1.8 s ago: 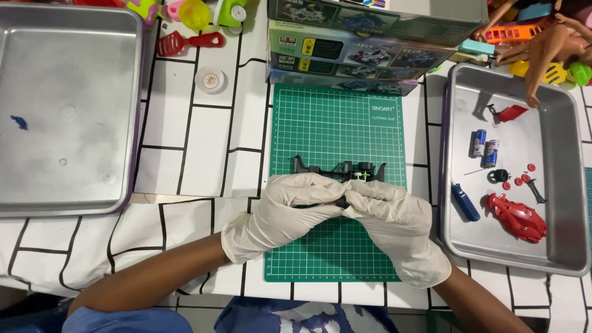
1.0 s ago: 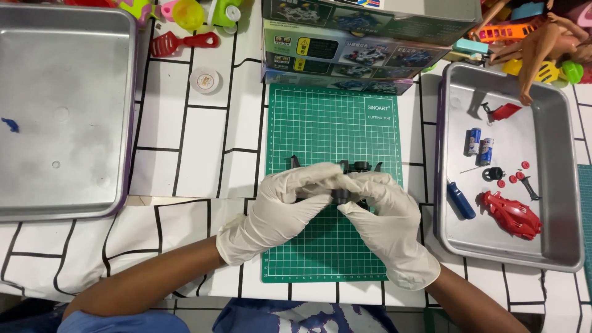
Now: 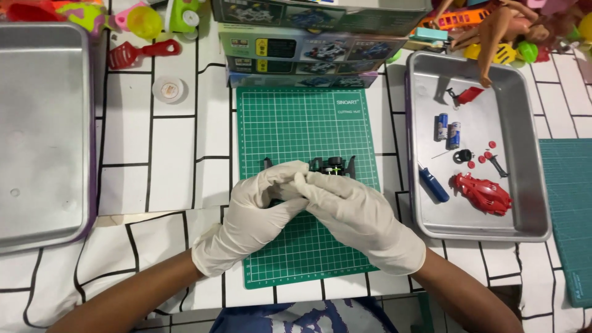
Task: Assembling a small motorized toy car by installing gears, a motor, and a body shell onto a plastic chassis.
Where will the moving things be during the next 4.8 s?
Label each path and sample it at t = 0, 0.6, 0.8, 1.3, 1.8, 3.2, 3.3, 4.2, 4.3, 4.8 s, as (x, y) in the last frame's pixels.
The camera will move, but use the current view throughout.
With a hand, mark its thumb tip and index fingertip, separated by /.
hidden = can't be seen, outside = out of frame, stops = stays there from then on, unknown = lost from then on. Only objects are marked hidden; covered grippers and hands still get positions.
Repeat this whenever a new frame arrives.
small black wheel: (312, 192) (313, 188) (361, 184) (462, 177) hidden (460, 163) (463, 163) (304, 186) stops
thin metal axle rod: (440, 154) (440, 154) (440, 154) (440, 154) hidden hidden hidden (312, 204) stops
left hand: (320, 199)/(306, 169) (315, 195)/(309, 173) (320, 225)/(320, 206) (228, 247)/(252, 126) (249, 236)/(287, 146) (282, 205)/(295, 156) (293, 199)/(300, 178) (318, 192)/(307, 181) (316, 188)/(308, 178) (314, 195)/(304, 183)
right hand: (306, 206)/(298, 186) (331, 230)/(331, 182) (316, 232)/(307, 208) (462, 182)/(445, 167) (451, 177)/(448, 150) (473, 166)/(464, 162) (483, 162)/(478, 167) (333, 197)/(317, 187) (322, 203)/(312, 194) (321, 205)/(315, 197)

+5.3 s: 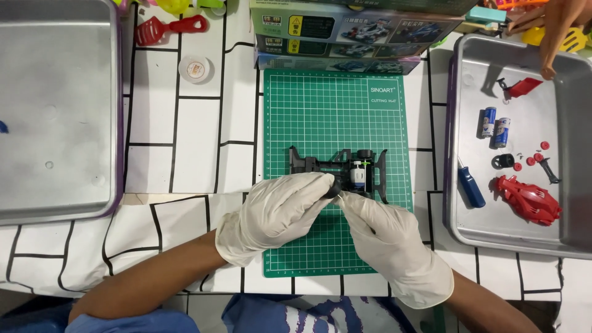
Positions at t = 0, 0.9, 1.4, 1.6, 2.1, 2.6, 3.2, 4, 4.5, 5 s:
black toy car chassis: (338, 168) (338, 168) (336, 180) (342, 189) (336, 194) (335, 194) (331, 192) (346, 180) (347, 198) (343, 198)
small black wheel: (332, 189) (391, 154) (428, 133) (410, 139) (346, 153) (340, 157) (326, 165) (333, 141) hidden hidden
thin metal axle rod: (339, 195) (372, 170) (399, 149) (386, 159) (337, 174) (331, 177) (323, 179) hidden hidden hidden
left hand: (330, 194)/(326, 180) (333, 194)/(336, 186) (325, 193)/(293, 155) (328, 197)/(301, 174) (333, 205)/(317, 182) (332, 204)/(316, 185) (330, 202)/(321, 176) (331, 198)/(339, 163) (319, 191)/(323, 167) (316, 185)/(316, 164)
right hand: (367, 212)/(343, 198) (331, 201)/(328, 183) (433, 133)/(417, 123) (409, 137)/(403, 127) (382, 147)/(365, 163) (351, 177)/(359, 163) (350, 167)/(352, 159) (339, 144)/(332, 139) (322, 164)/(317, 165) (315, 164)/(317, 172)

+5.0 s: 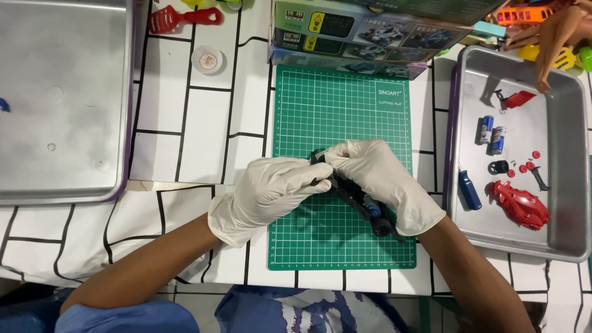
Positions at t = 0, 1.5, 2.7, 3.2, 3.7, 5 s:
black toy car chassis: (351, 192) (319, 174) (316, 165) (305, 161) (301, 163) (336, 179)
small black wheel: hidden (351, 145) (346, 144) (338, 140) (333, 141) (349, 206)
small black wheel: (498, 167) (498, 167) (498, 167) (498, 167) hidden (456, 153)
left hand: (326, 178)/(328, 158) (310, 158)/(310, 168) (315, 149)/(327, 141) (300, 132)/(328, 133) (297, 135)/(322, 132) (359, 220)/(323, 168)
right hand: (324, 158)/(325, 167) (351, 142)/(361, 151) (341, 144)/(342, 158) (394, 170)/(382, 137) (499, 164)/(497, 159) (466, 156)/(464, 143)

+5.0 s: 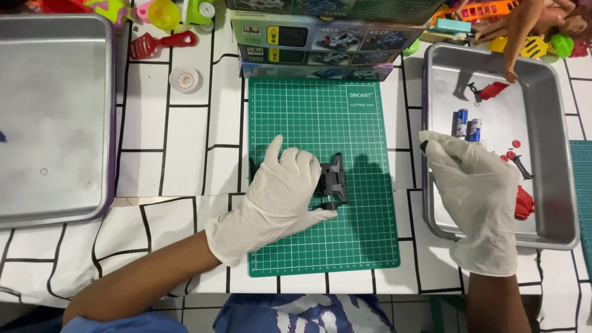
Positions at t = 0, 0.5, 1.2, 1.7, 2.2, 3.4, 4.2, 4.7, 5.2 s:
black toy car chassis: (314, 180) (329, 195) (309, 167) (310, 172) (309, 174) (306, 179) (314, 198) (313, 196) (308, 184)
small black wheel: (329, 206) (327, 217) (334, 196) (339, 193) (342, 197) (344, 198) hidden hidden hidden
small black wheel: (425, 146) (395, 161) (362, 178) stops
left hand: (341, 220)/(301, 171) (336, 212)/(334, 169) (339, 201)/(303, 139) (318, 180)/(304, 141) (321, 188)/(304, 146) (324, 184)/(301, 151) (312, 180)/(308, 174) (306, 175)/(313, 161) (333, 213)/(317, 162)
right hand: (432, 148)/(431, 136) (368, 189)/(360, 170) (334, 202)/(350, 217) (329, 196)/(339, 190) (337, 199)/(346, 204) (334, 201)/(337, 205) (345, 178)/(342, 169) (345, 190)/(352, 186) (330, 206)/(326, 190)

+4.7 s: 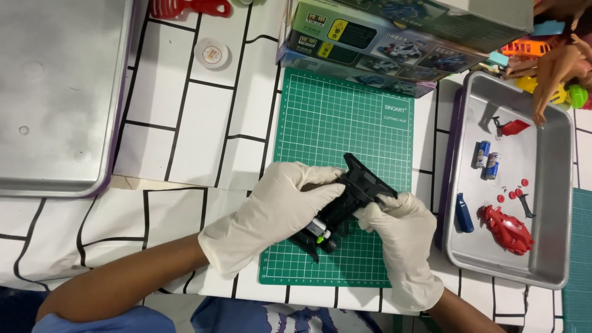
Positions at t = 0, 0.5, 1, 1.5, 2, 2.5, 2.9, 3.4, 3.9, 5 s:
black toy car chassis: (339, 209) (337, 197) (324, 192) (332, 201) (335, 209) (339, 209) (338, 205) (334, 204) (331, 205) (328, 203)
small black wheel: hidden hidden (331, 211) (337, 231) (341, 240) (347, 241) (348, 239) (346, 239) (343, 240) (336, 235)
small black wheel: (385, 195) (385, 195) (383, 195) (388, 185) (363, 197) (361, 196) (361, 193) (361, 190) (360, 193) hidden
left hand: (342, 190)/(345, 173) (366, 234)/(347, 174) (338, 232)/(321, 166) (339, 233)/(363, 179) (353, 224)/(364, 198) (353, 223)/(365, 204) (356, 216)/(368, 200) (351, 212)/(362, 198) (344, 212)/(357, 200) (343, 238)/(353, 190)
right hand: (368, 206)/(378, 204) (352, 221)/(356, 206) (393, 186)/(386, 197) (389, 181)/(387, 181) (366, 188)/(362, 201) (368, 189)/(361, 193) (367, 186)/(360, 187) (364, 186)/(361, 186) (359, 192)/(360, 186) (328, 258)/(347, 166)

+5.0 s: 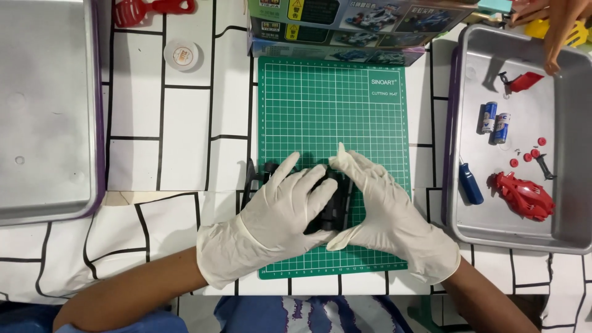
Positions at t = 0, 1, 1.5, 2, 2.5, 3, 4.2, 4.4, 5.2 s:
black toy car chassis: (314, 194) (301, 203) (301, 203) (301, 203) (303, 200) (301, 198) (363, 191) (355, 175) (354, 174)
small black wheel: (329, 225) (324, 222) (324, 222) (324, 222) (325, 223) (326, 221) (330, 155) (331, 144) (326, 145)
small black wheel: hidden (336, 185) (336, 185) (336, 185) (332, 177) (331, 176) (389, 163) (375, 142) (323, 189)
red car body shell: (523, 196) (523, 196) (523, 196) (523, 196) (523, 196) (523, 196) (523, 196) (523, 192) (562, 156)
left hand: (335, 227)/(336, 179) (436, 247)/(413, 258) (421, 284)/(438, 280) (446, 300)/(433, 268) (281, 231)/(278, 163) (283, 227)/(280, 163) (326, 254)/(368, 182) (347, 234)/(348, 162) (356, 230)/(310, 156)
right hand: (320, 249)/(332, 152) outside/(459, 87) (548, 175)/(470, 93) (445, 150)/(480, 96) (321, 237)/(332, 172) (319, 234)/(327, 172) (531, 224)/(538, 186) (532, 218)/(540, 181) (551, 181)/outside

